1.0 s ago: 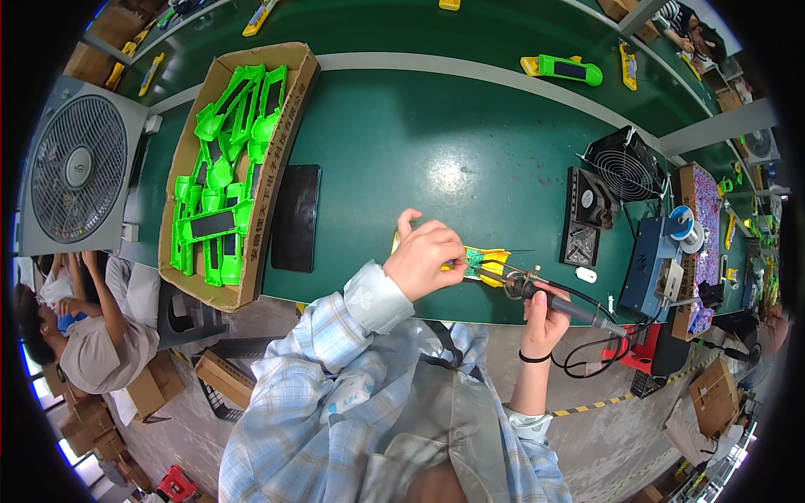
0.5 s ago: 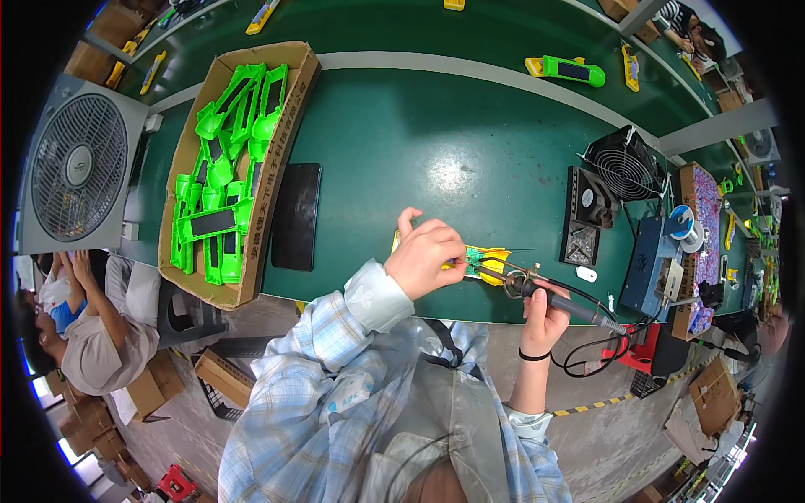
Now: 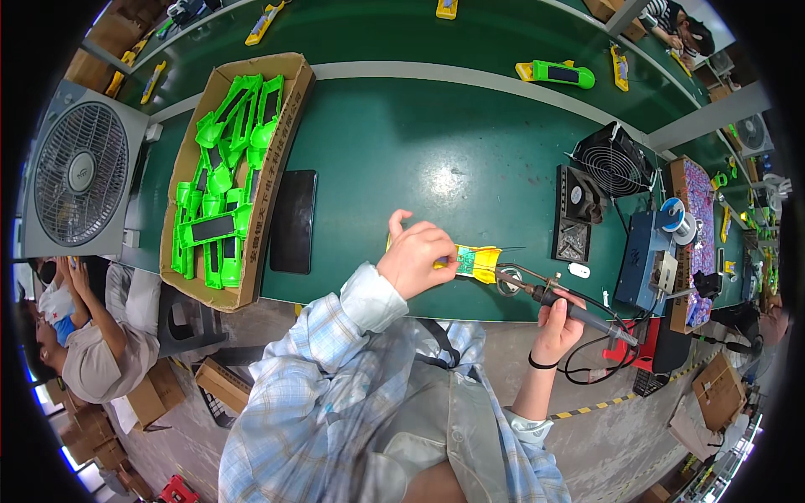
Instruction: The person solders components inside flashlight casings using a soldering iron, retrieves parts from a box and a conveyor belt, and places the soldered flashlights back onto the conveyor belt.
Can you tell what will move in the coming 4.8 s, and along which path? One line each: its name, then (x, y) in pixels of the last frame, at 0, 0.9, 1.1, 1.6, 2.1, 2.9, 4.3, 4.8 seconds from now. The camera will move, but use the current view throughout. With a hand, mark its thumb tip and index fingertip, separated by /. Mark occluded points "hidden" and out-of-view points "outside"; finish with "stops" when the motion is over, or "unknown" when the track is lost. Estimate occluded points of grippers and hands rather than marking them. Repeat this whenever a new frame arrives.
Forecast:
soldering iron with grey handle: (574, 311) (558, 313) (559, 312) (569, 306) (565, 306) (552, 299) stops
left hand: (451, 266)/(447, 261) (401, 254)/(399, 248) (413, 257)/(410, 253) (439, 268)/(435, 263) (446, 269)/(441, 264) (448, 266)/(441, 266) unknown
right hand: (561, 300)/(556, 292) (540, 303)/(537, 293) (540, 302)/(536, 293) (560, 300)/(559, 292) (555, 299)/(554, 289) (536, 293)/(538, 283) stops

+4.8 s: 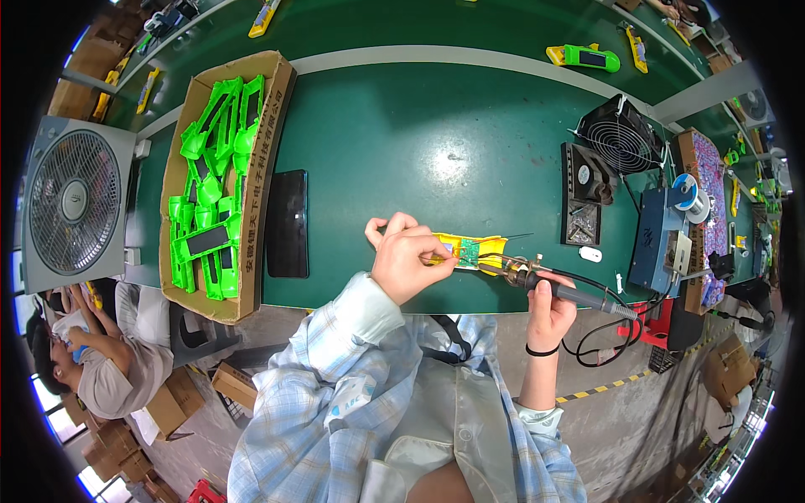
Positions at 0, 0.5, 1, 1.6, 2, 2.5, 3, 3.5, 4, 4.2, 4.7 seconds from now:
soldering iron with grey handle: (558, 290) (557, 293) (555, 295) (555, 297) (553, 298) (554, 300) (554, 295) (553, 294) (553, 298) (557, 302) (584, 301)
right hand: (540, 283)/(540, 274) (538, 287)/(539, 275) (536, 290)/(539, 276) (536, 292)/(540, 278) (530, 294)/(536, 280) (531, 296)/(537, 281) (534, 290)/(537, 277) (533, 290)/(536, 277) (533, 293)/(537, 279) (536, 297)/(541, 282) (578, 296)/(579, 280)

